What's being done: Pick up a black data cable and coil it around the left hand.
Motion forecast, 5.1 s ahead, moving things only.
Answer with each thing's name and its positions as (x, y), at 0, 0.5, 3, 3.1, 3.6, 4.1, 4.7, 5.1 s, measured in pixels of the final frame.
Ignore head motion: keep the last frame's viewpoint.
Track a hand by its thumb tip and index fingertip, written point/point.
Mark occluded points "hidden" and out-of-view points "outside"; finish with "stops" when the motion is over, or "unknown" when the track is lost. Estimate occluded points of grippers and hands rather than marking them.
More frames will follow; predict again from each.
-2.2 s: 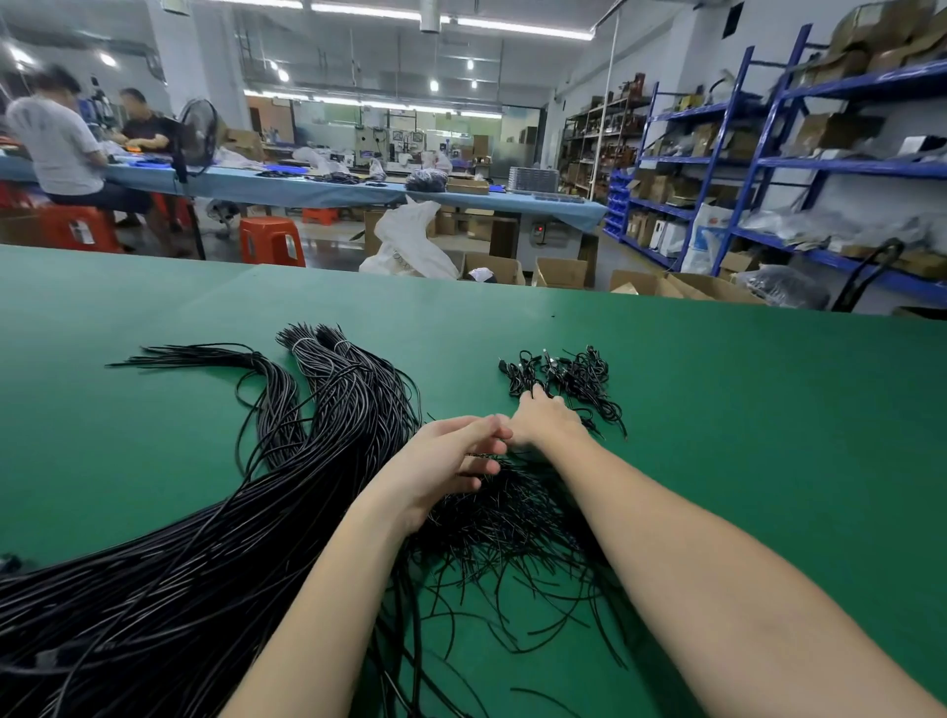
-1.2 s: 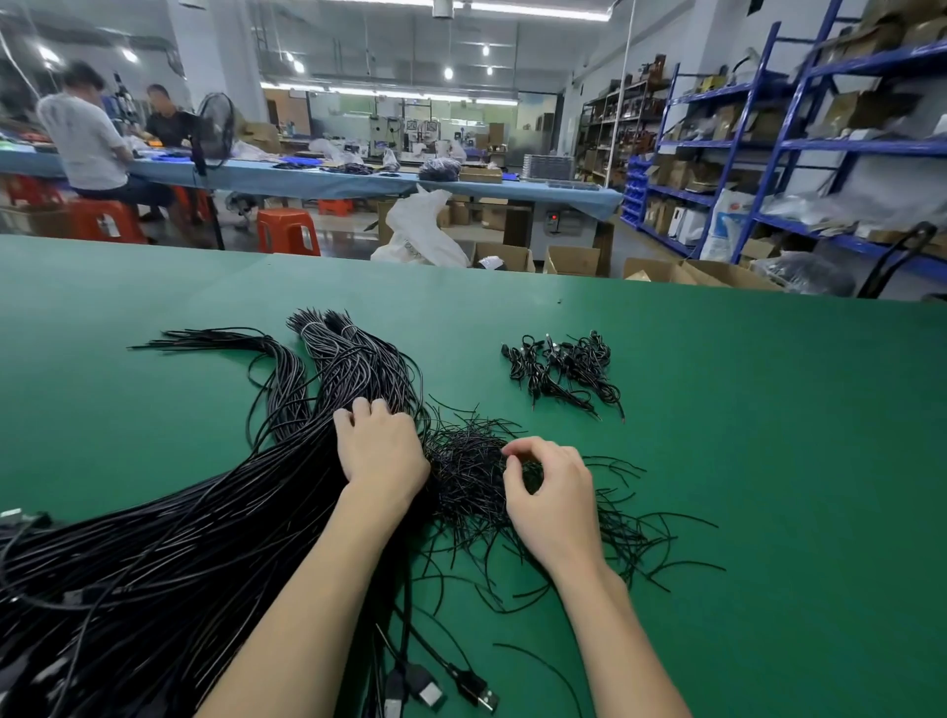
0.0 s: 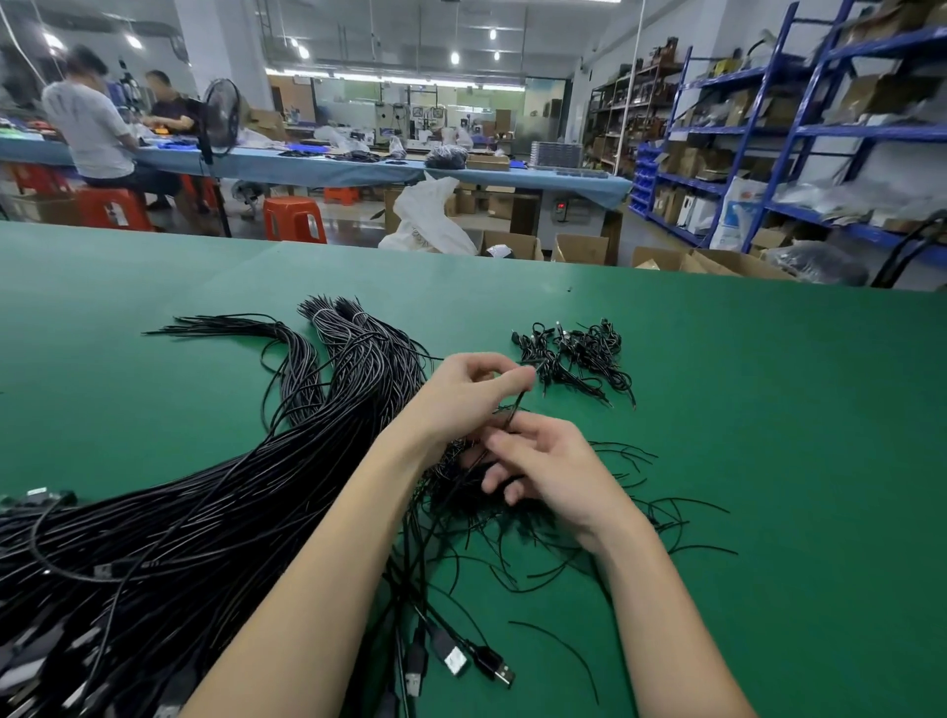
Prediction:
black USB data cable: (511, 413) (554, 412) (480, 389) (476, 392) (524, 458) (479, 387) (514, 473) (502, 406)
left hand: (535, 363)/(533, 386) (521, 422)/(526, 447) (481, 323)/(540, 347) (481, 327)/(542, 342) (567, 419)/(578, 480) (486, 328)/(543, 337) (560, 429)/(575, 481) (520, 350)/(562, 379)
right hand: (482, 431)/(469, 430) (594, 383)/(596, 400) (494, 402)/(485, 406) (490, 415)/(485, 445) (547, 429)/(532, 431) (504, 407)/(492, 418) (552, 428)/(544, 430) (544, 370)/(534, 363)

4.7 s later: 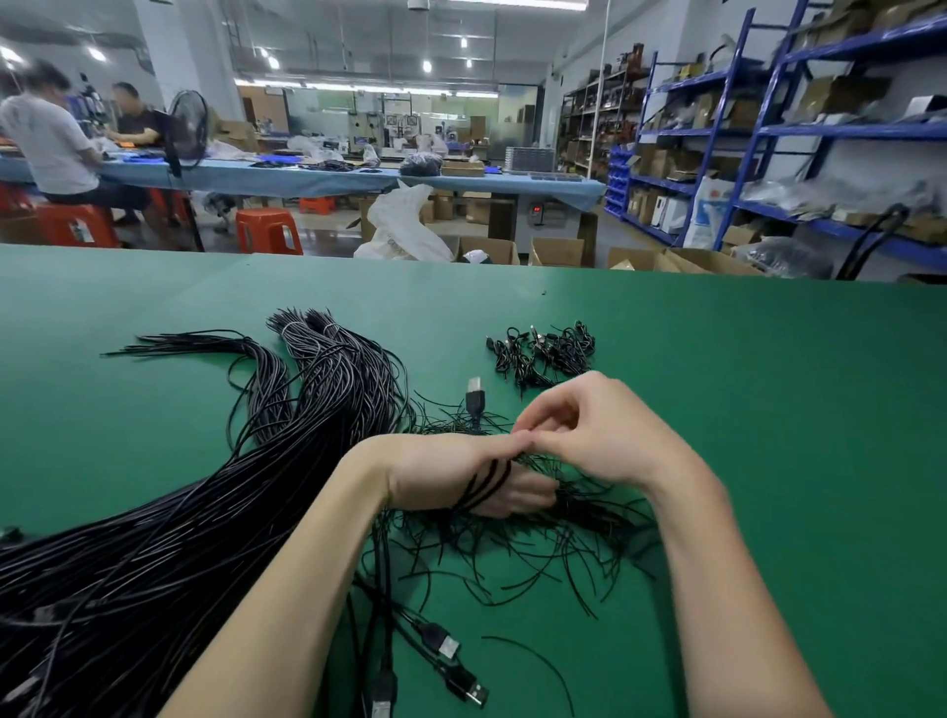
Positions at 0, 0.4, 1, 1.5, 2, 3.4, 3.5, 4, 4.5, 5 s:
black USB data cable: (485, 483) (471, 415) (472, 412) (476, 408) (497, 469) (536, 430) (537, 431) (567, 430) (544, 433) (555, 430)
left hand: (530, 436)/(548, 487) (487, 357)/(532, 384) (499, 379)/(526, 365) (516, 416)/(538, 428) (538, 483)/(557, 515) (550, 439)/(575, 461) (545, 437)/(560, 462) (569, 446)/(582, 463) (541, 452)/(538, 463) (546, 422)/(551, 446)
right hand: (522, 435)/(513, 437) (511, 377)/(500, 370) (486, 421)/(494, 418) (519, 395)/(510, 372) (485, 434)/(502, 443) (531, 393)/(539, 426) (527, 391)/(531, 421) (549, 381)/(562, 446) (535, 393)/(558, 461) (546, 390)/(559, 459)

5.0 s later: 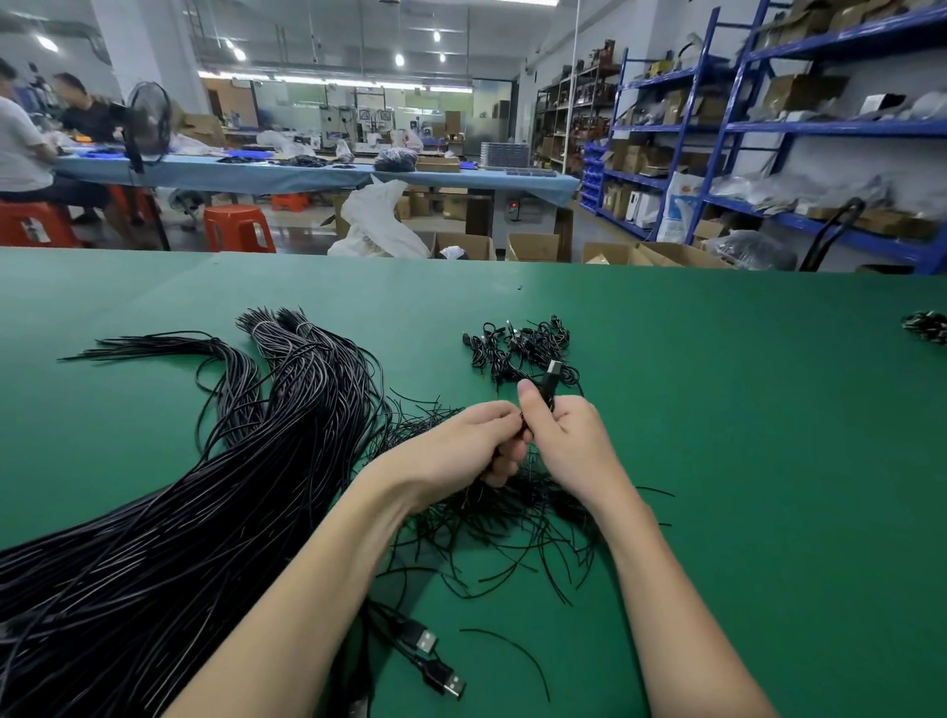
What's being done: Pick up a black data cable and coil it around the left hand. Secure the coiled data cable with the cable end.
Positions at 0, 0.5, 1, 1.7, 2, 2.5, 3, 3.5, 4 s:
black USB data cable: (528, 422) (512, 430) (466, 408) (460, 399) (457, 397) (471, 399) (485, 399) (499, 396) (510, 391)
black twist tie: hidden hidden hidden hidden (503, 434) (504, 400) (491, 404) (493, 395) (504, 387)
left hand: (519, 415)/(524, 438) (517, 431)/(531, 443) (472, 404)/(477, 404) (463, 399)/(463, 397) (461, 399)/(458, 398) (472, 401)/(469, 400) (487, 403)/(492, 400) (493, 403)/(499, 401) (502, 398)/(509, 386)
right hand: (518, 383)/(532, 451) (505, 372)/(543, 434) (490, 468)/(495, 461) (494, 473)/(497, 473) (498, 439)/(503, 438) (509, 407)/(505, 397) (490, 409)/(488, 395) (494, 407)/(490, 408) (505, 398)/(507, 400)

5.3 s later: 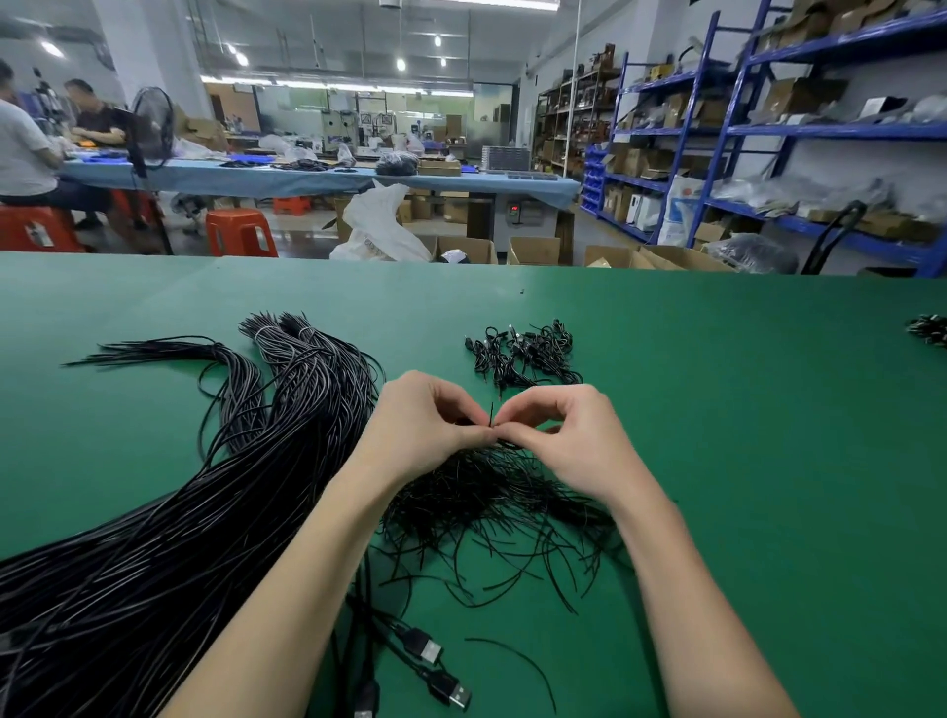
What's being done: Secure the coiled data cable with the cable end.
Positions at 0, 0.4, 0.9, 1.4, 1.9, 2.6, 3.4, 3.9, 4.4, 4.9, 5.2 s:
black USB data cable: (490, 429) (487, 412) (494, 417) (505, 397) (497, 403) (500, 400) (505, 407) (502, 409) (512, 430) (481, 401) (489, 406)
black twist tie: (491, 417) (500, 411) (522, 415) (512, 399) (501, 407) (503, 404) (506, 404) (508, 410) (512, 434) (487, 411) (489, 415)
left hand: (505, 436)/(487, 430) (506, 418)/(502, 413) (512, 426)/(521, 423) (516, 401)/(505, 397) (499, 415)/(492, 400) (505, 419)/(498, 398) (511, 417)/(518, 422) (506, 418)/(519, 418) (507, 439)/(511, 422) (489, 409)/(496, 419) (494, 413)/(501, 420)
right hand: (493, 429)/(496, 428) (502, 415)/(509, 416) (526, 418)/(524, 415) (519, 404)/(517, 401) (512, 412)/(505, 411) (507, 404)/(509, 408) (510, 403)/(509, 406) (507, 410)/(511, 415) (501, 446)/(500, 453) (492, 417)/(494, 418) (493, 412)/(491, 419)

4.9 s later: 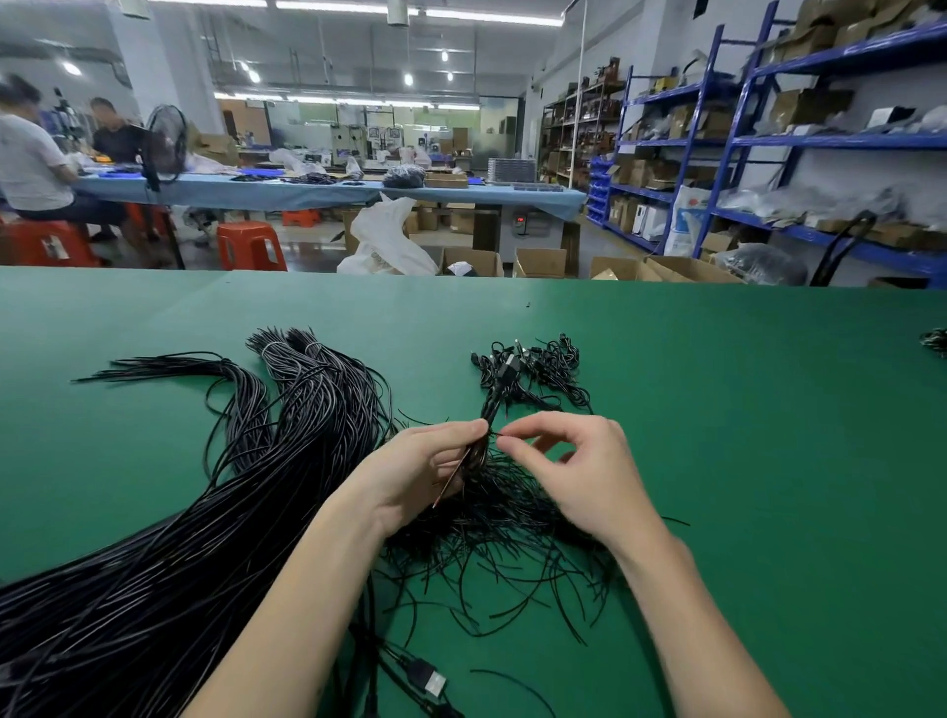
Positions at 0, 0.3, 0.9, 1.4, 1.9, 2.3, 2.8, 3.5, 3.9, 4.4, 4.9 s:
right hand: (498, 440)/(500, 441) (499, 435)/(497, 442) (501, 439)/(496, 434) (496, 433)/(498, 444) (490, 431)/(494, 426) (502, 430)/(503, 456) (505, 430)/(511, 423) (500, 449)/(494, 456) (499, 444)/(500, 440) (500, 431)/(498, 428) (486, 448)/(489, 455)

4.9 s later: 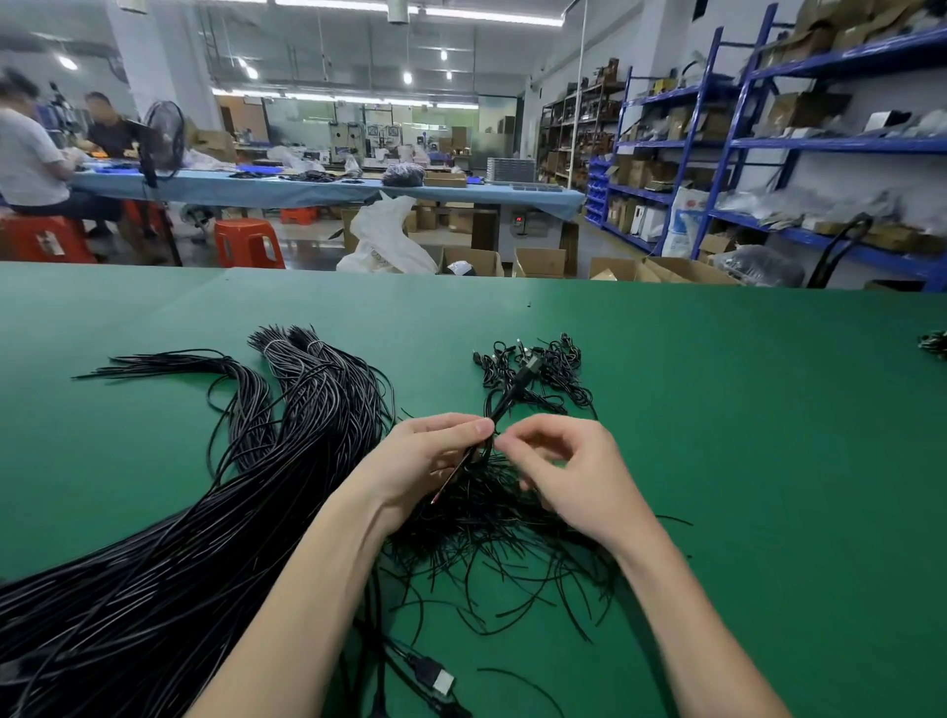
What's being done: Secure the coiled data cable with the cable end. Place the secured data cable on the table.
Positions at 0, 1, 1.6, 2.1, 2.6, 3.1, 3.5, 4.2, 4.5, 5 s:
black USB data cable: (490, 423) (485, 427) (505, 413) (499, 377) (516, 372) (516, 377) stops
left hand: (499, 431)/(504, 435) (491, 434)/(498, 438) (512, 415)/(517, 417) (489, 383)/(480, 380) (521, 385)/(503, 370) (522, 398)/(506, 378) (542, 439)/(530, 427) (423, 430)/(414, 431) (378, 460)/(359, 440) (384, 460)/(367, 457)
right hand: (494, 446)/(497, 453) (496, 442)/(496, 455) (502, 430)/(500, 442) (540, 458)/(542, 474) (547, 466)/(542, 472) (546, 472)/(539, 476) (551, 472)/(544, 474) (523, 473)/(516, 467) (502, 482)/(493, 479) (489, 481)/(479, 481)

